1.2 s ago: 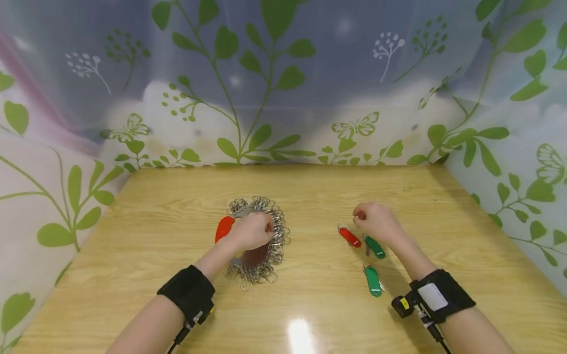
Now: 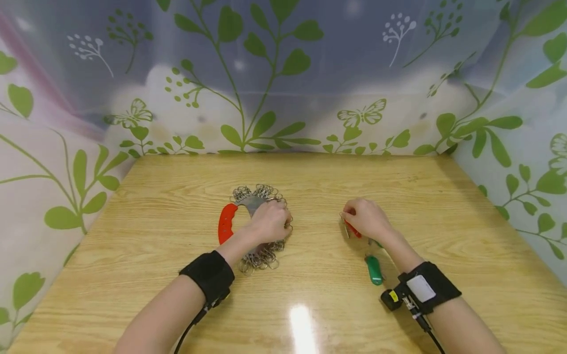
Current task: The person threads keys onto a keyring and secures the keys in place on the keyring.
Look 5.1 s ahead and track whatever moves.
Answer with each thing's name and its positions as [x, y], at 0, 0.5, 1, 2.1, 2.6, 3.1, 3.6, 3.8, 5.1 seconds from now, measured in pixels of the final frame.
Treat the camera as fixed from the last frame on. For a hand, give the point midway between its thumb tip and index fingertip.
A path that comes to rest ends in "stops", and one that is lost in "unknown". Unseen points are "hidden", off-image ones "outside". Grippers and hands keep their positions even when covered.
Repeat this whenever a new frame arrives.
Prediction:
key with red tag: [351, 229] [348, 229] [339, 226] [297, 231] [296, 229] [294, 226] [300, 231] [301, 231] [313, 235]
right hand: [339, 214] [337, 214] [327, 213] [290, 219] [288, 219] [288, 219] [291, 219] [291, 220] [302, 219]

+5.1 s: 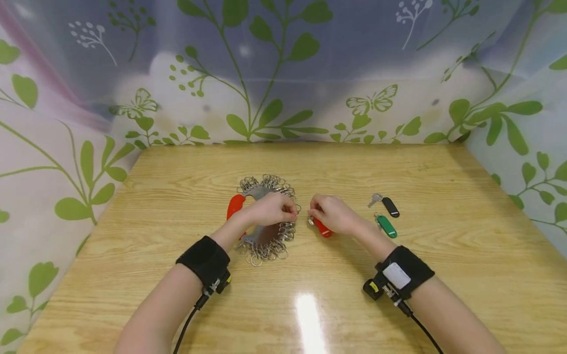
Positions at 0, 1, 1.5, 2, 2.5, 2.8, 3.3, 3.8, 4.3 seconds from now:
key with red tag: [321, 226] [307, 217] [309, 221] [311, 225] stops
right hand: [309, 211] [298, 209] [296, 210] [294, 212] [296, 210] [296, 211] [298, 211] [296, 213] [293, 213]

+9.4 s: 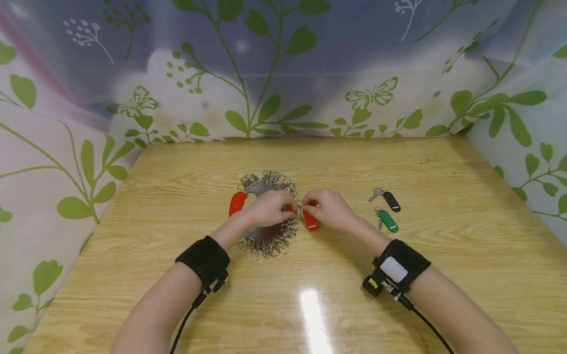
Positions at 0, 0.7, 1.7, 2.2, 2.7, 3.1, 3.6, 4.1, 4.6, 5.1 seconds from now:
key with red tag: [308, 219] [311, 223] [311, 226] [312, 227] [312, 225] [313, 224] [314, 227] [324, 229] stops

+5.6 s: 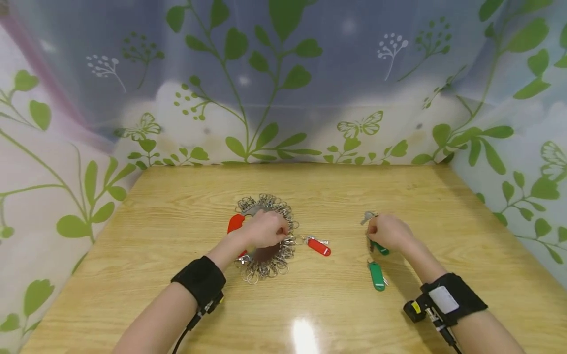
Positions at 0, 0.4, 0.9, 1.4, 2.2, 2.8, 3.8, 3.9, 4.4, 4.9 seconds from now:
key with green tag: [378, 247] [378, 245] [379, 245] [364, 221] [366, 239] [362, 240] [364, 243] [363, 243] [342, 255] [320, 255]
left hand: [287, 233] [290, 222] [299, 223] [292, 242] [293, 242] [293, 248] [296, 241] stops
right hand: [365, 233] [369, 226] [365, 230] [361, 210] [349, 223] [344, 225] [346, 228] [346, 229] [322, 240] [303, 241]

